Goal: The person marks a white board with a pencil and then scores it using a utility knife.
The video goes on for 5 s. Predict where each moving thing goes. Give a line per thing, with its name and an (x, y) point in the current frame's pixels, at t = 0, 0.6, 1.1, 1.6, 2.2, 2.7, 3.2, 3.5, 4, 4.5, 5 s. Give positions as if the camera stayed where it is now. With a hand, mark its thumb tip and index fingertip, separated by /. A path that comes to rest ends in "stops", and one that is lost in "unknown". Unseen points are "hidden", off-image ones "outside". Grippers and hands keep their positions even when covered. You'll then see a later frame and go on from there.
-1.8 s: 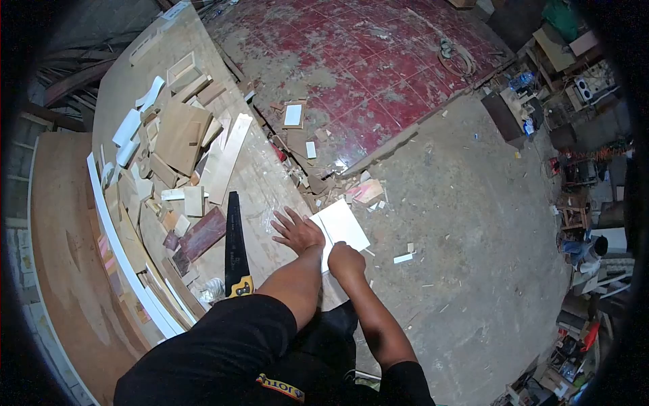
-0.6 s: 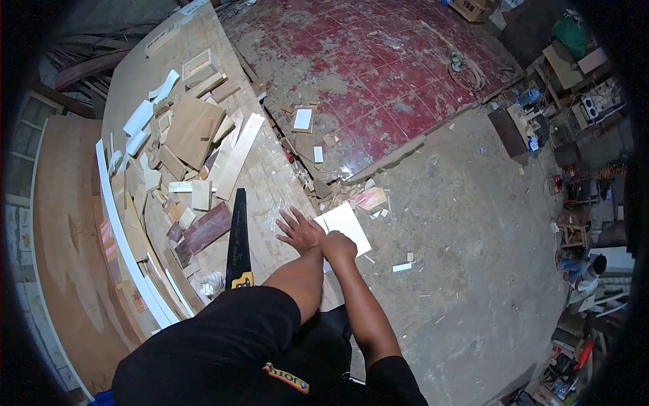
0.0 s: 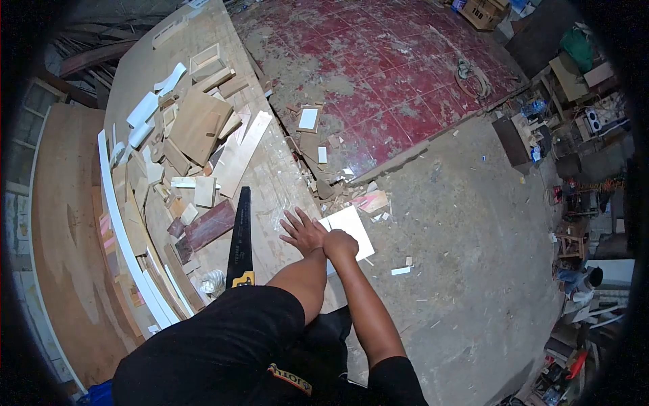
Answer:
thin utility knife: (331, 226) (333, 238) (332, 231) (333, 231) (333, 232) (332, 227) (333, 229) (336, 239) (333, 231) stops
right hand: (329, 239)/(331, 241) (338, 254)/(342, 256) (333, 243)/(338, 244) (334, 244)/(339, 243) (335, 245)/(340, 246) (332, 239)/(337, 241) (333, 241)/(338, 242) (337, 250)/(342, 251) (329, 245)/(335, 245) (323, 237)/(330, 238) (328, 244)/(329, 240)

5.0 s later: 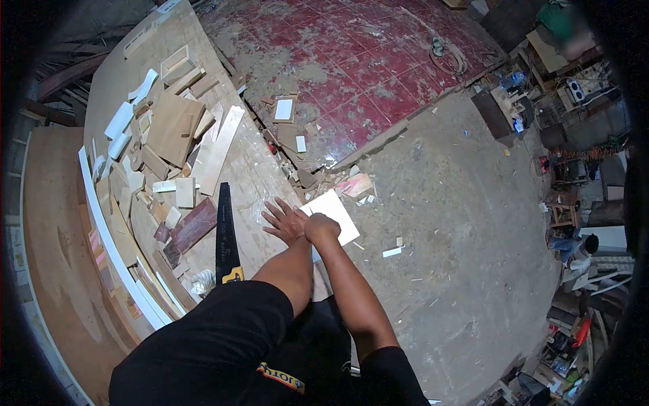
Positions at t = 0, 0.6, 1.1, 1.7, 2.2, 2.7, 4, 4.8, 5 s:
thin utility knife: (311, 212) (312, 214) (314, 219) (317, 223) (313, 216) (313, 214) (315, 219) (321, 230) (321, 231)
right hand: (310, 230)/(312, 227) (305, 234)/(304, 219) (313, 239)/(316, 231) (324, 234)/(328, 235) (316, 230)/(322, 229) (312, 229)/(317, 228) (320, 231)/(325, 230) (329, 243)/(332, 242) (329, 243)/(332, 242)

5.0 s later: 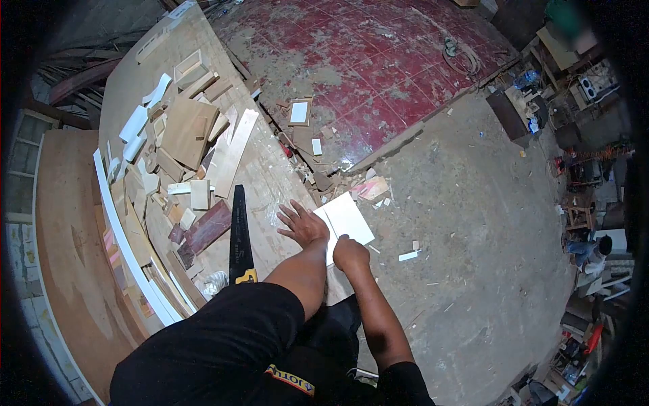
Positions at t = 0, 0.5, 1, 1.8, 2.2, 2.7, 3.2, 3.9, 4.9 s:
thin utility knife: (336, 233) (329, 218) (329, 220) (326, 216) (332, 228) (330, 224) stops
right hand: (343, 246)/(346, 245) (331, 230)/(337, 230) (329, 230)/(336, 231) (326, 231)/(333, 229) (335, 239)/(342, 241) (331, 239)/(335, 240) (328, 232)/(334, 233) stops

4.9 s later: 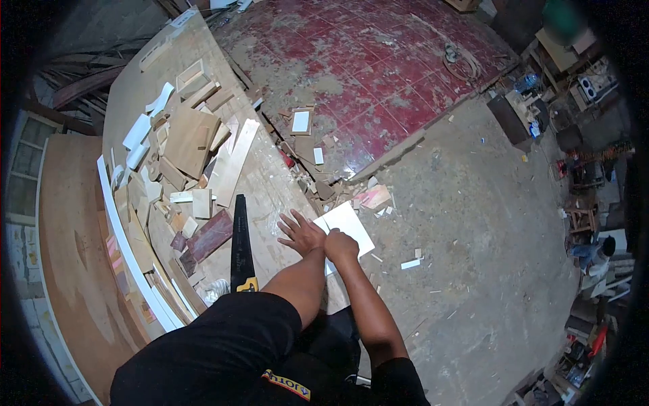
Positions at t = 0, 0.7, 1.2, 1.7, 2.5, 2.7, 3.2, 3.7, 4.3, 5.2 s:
right hand: (331, 238)/(336, 239) (333, 247)/(337, 250) (331, 245)/(335, 247) (330, 244)/(335, 243) (337, 249)/(342, 250) (334, 244)/(340, 245) (336, 246)/(340, 248) (338, 250)/(343, 250) (335, 249)/(338, 250) (326, 235)/(331, 235)

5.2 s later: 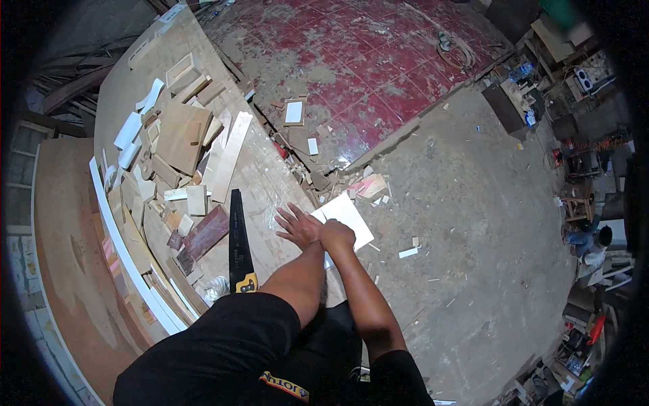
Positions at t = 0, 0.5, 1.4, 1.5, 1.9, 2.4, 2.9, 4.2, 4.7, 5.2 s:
thin utility knife: (327, 218) (326, 219) (327, 221) (331, 230) (330, 227) (333, 234) (334, 237) (329, 224) (327, 220) (327, 219)
right hand: (325, 227)/(329, 227) (328, 232)/(332, 232) (330, 234)/(335, 234) (335, 243)/(339, 242) (333, 238)/(337, 238) (339, 245)/(343, 246) (341, 248)/(344, 248) (334, 235)/(338, 235) (329, 232)/(334, 233) (330, 231)/(335, 231)

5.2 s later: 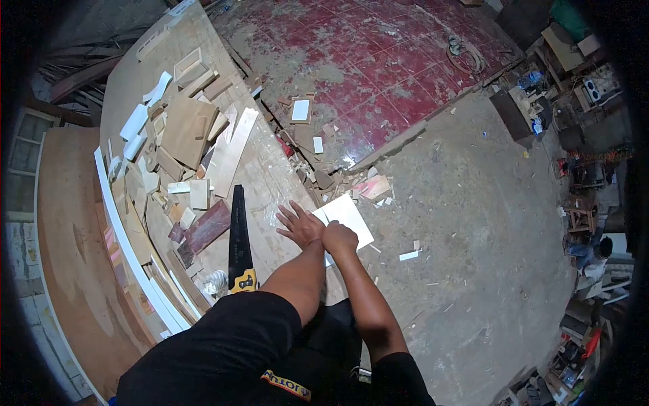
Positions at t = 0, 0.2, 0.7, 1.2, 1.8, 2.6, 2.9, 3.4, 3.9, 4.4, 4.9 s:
thin utility knife: (328, 218) (334, 235) (331, 230) (331, 231) (326, 217) (327, 225) (331, 229) (332, 231) (334, 236) (332, 233) (330, 225)
right hand: (330, 231)/(335, 231) (338, 247)/(343, 248) (332, 240)/(335, 243) (336, 244)/(339, 244) (326, 230)/(330, 233) (328, 236)/(335, 237) (338, 242)/(342, 242) (337, 243)/(342, 244) (339, 246)/(344, 247) (340, 247)/(342, 247) (331, 237)/(335, 240)

